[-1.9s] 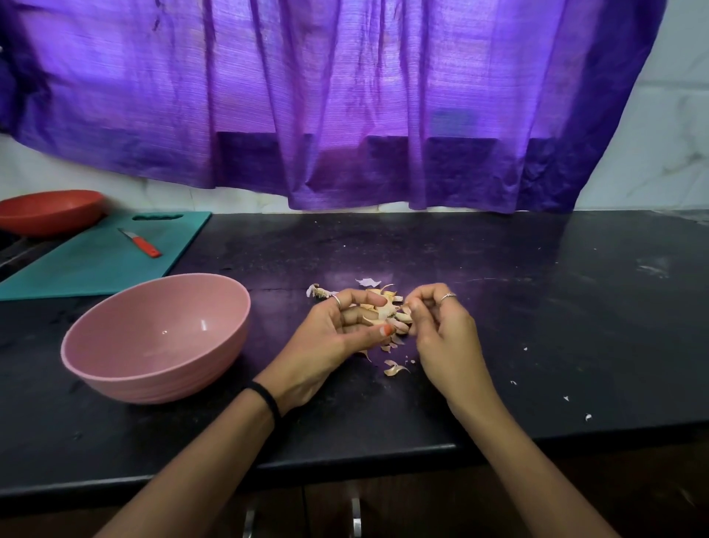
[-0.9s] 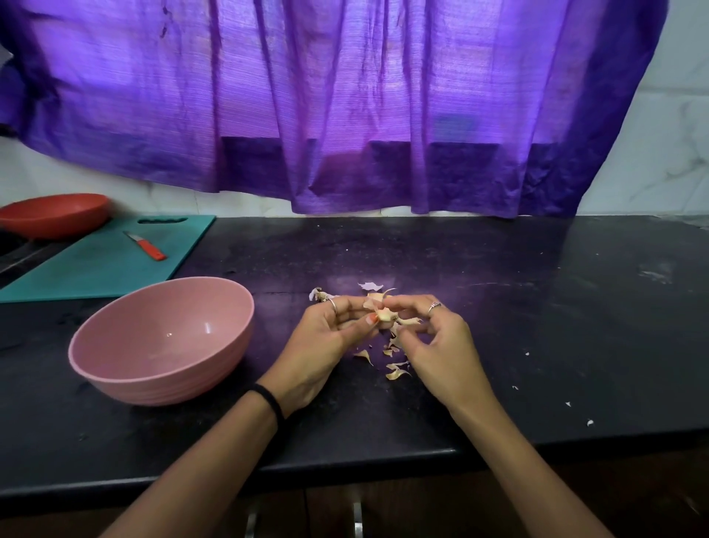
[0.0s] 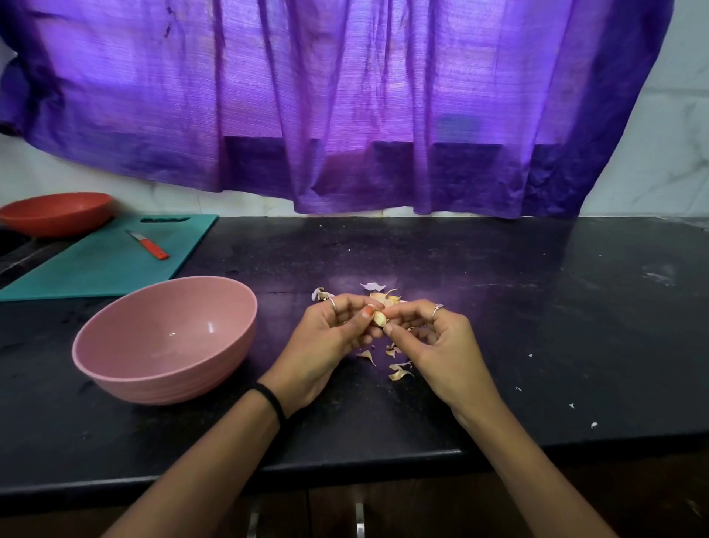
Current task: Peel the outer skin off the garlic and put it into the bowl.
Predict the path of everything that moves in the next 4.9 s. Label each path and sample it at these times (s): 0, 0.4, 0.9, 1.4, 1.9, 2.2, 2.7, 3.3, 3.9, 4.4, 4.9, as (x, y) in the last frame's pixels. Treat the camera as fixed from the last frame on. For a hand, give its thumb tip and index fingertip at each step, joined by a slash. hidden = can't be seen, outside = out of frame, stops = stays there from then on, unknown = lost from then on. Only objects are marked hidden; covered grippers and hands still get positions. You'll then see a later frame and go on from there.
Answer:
left hand: (373, 312)/(385, 308) (372, 312)/(385, 307) (382, 318)/(388, 312) (391, 334)/(394, 312) (378, 326)/(385, 295) (372, 316)/(384, 291) (365, 312)/(379, 301) (372, 312)/(382, 300) (380, 323)/(385, 311) (379, 324)/(383, 325) (381, 320)/(383, 322)
right hand: (383, 327)/(377, 312) (386, 325)/(384, 322) (388, 324)/(390, 326) (403, 314)/(402, 318) (415, 317)/(413, 297) (403, 322)/(385, 310) (395, 321)/(390, 315) (397, 305)/(390, 313) (384, 321)/(390, 335) (388, 324)/(390, 338) (390, 320)/(398, 330)

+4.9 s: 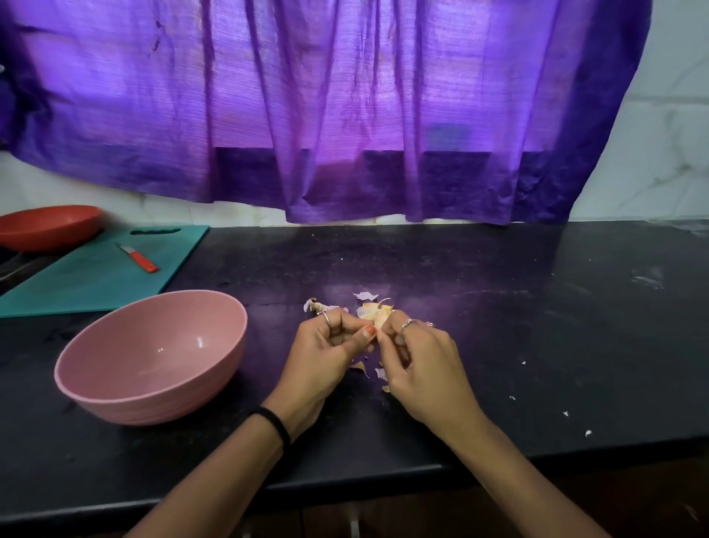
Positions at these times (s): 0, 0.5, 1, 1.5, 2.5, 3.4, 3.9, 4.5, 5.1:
left hand: (373, 331)/(375, 333) (364, 323)/(370, 334) (361, 308)/(377, 328) (372, 328)/(378, 314) (374, 337)/(379, 322) (372, 339)/(383, 327) (380, 329)/(390, 322) (375, 330)/(386, 324) (369, 333)/(380, 330)
right hand: (382, 331)/(390, 342) (377, 328)/(375, 342) (381, 327)/(375, 325) (378, 325)/(381, 327) (377, 338)/(380, 338) (377, 339)/(368, 323) (384, 329)/(386, 315) (378, 340)/(380, 331) (372, 340)/(376, 338)

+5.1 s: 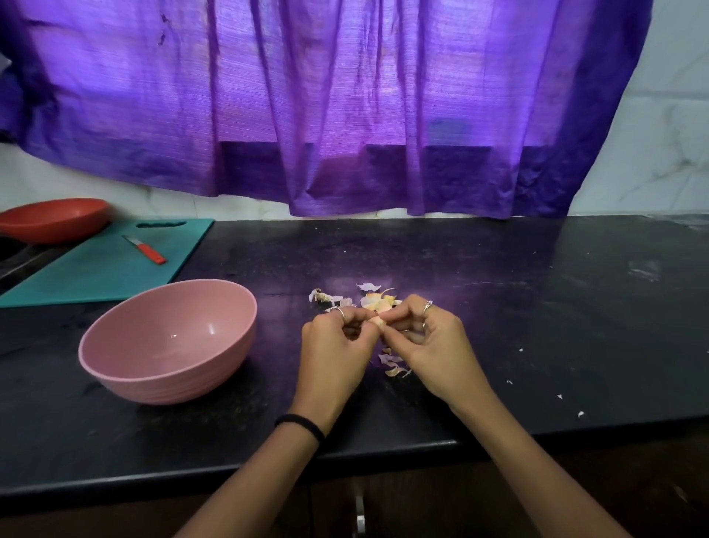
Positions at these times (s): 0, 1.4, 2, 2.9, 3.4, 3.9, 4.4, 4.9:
left hand: (373, 321)/(384, 318) (375, 320)/(382, 333) (375, 323)/(383, 342) (375, 324)/(388, 336) (379, 321)/(396, 326) (390, 324)/(399, 317) (386, 322)/(387, 324) (384, 320)/(392, 318)
right hand: (377, 327)/(380, 325) (390, 324)/(376, 323) (393, 325)/(380, 321) (394, 314)/(378, 316) (394, 320)/(389, 314) (395, 320)/(395, 320) (386, 324)/(391, 324) (389, 323)/(395, 323)

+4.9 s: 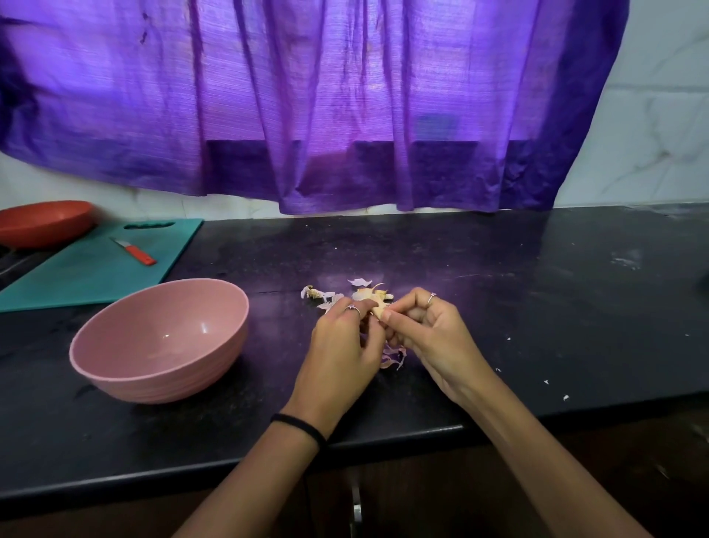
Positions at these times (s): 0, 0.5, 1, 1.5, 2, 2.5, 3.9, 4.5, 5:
pale garlic clove: (379, 313) (378, 313) (385, 312) (384, 314) (379, 315) (383, 318) (384, 321) (403, 309) (397, 309)
left hand: (375, 314)/(383, 311) (372, 312)/(381, 315) (377, 314)/(386, 317) (373, 316)/(390, 314) (369, 316)/(385, 318) (370, 321)/(387, 324) (366, 325)/(382, 330) (349, 319)/(355, 309) (355, 321)/(361, 322)
right hand: (380, 316)/(386, 316) (380, 319)/(382, 317) (391, 315)/(383, 307) (388, 314)/(381, 307) (383, 312)/(374, 308) (386, 317)/(379, 318) (390, 313)/(373, 318) (403, 315)/(398, 302) (401, 315)/(399, 300)

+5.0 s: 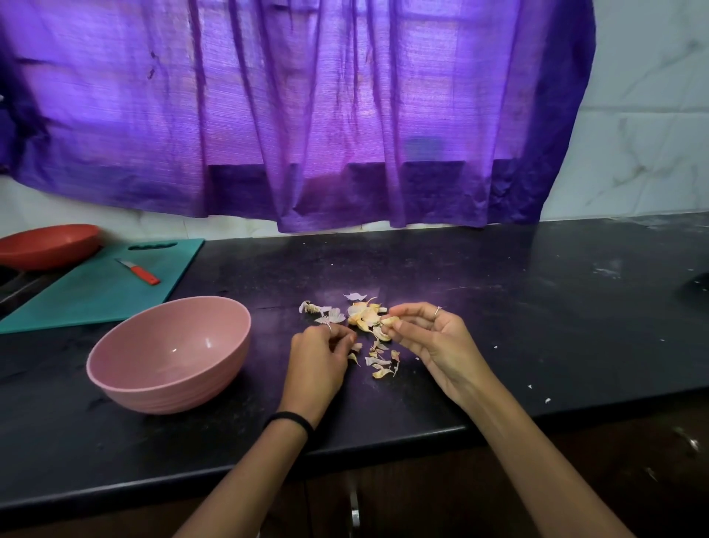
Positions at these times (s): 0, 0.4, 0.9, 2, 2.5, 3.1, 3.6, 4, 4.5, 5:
pale garlic clove: (389, 321) (383, 323) (378, 326) (230, 312) (173, 362) stops
left hand: (350, 333)/(356, 334) (378, 331)/(384, 311) (375, 329)/(381, 324) (218, 317)/(225, 309) (311, 319)/(321, 302) (330, 323)/(343, 313) (331, 324)/(344, 316) (337, 321)/(347, 308) (328, 321)/(338, 311) (344, 321)/(346, 311)
right hand: (392, 326)/(390, 312) (389, 324)/(386, 315) (383, 328)/(383, 320) (394, 333)/(388, 330) (433, 302)/(416, 301) (404, 318)/(383, 317) (384, 335)/(374, 325) (401, 324)/(383, 321) (356, 322)/(359, 308) (355, 321)/(354, 319)

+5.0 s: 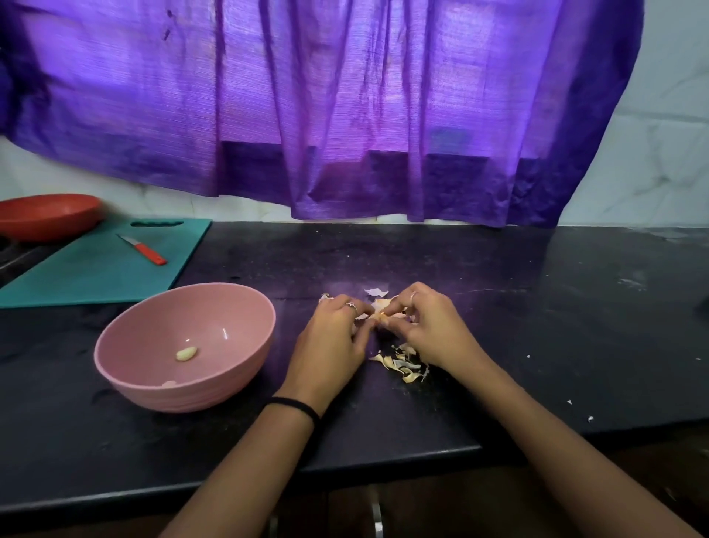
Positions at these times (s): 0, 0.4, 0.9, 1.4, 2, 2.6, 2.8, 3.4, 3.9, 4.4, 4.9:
yellowish garlic clove: (380, 316) (389, 320) (386, 312) (383, 313) (378, 309) (383, 310) (383, 310) (392, 315) (391, 326) (398, 322) (398, 323)
left hand: (372, 318)/(373, 308) (392, 332)/(396, 315) (384, 319)/(395, 302) (383, 319)/(393, 303) (370, 302)/(384, 297) (370, 307)/(388, 294) (370, 309)/(386, 293) (379, 312)/(393, 304) (382, 321)/(392, 329) (382, 318)/(404, 322) (386, 320)/(398, 320)
right hand: (381, 319)/(380, 317) (388, 320)/(387, 323) (396, 310)/(388, 315) (426, 311)/(407, 311) (392, 305)/(382, 309) (387, 314)/(381, 312) (387, 314)/(385, 312) (394, 319)/(391, 318) (397, 331)/(394, 326) (404, 326)/(400, 321) (396, 329)/(395, 319)

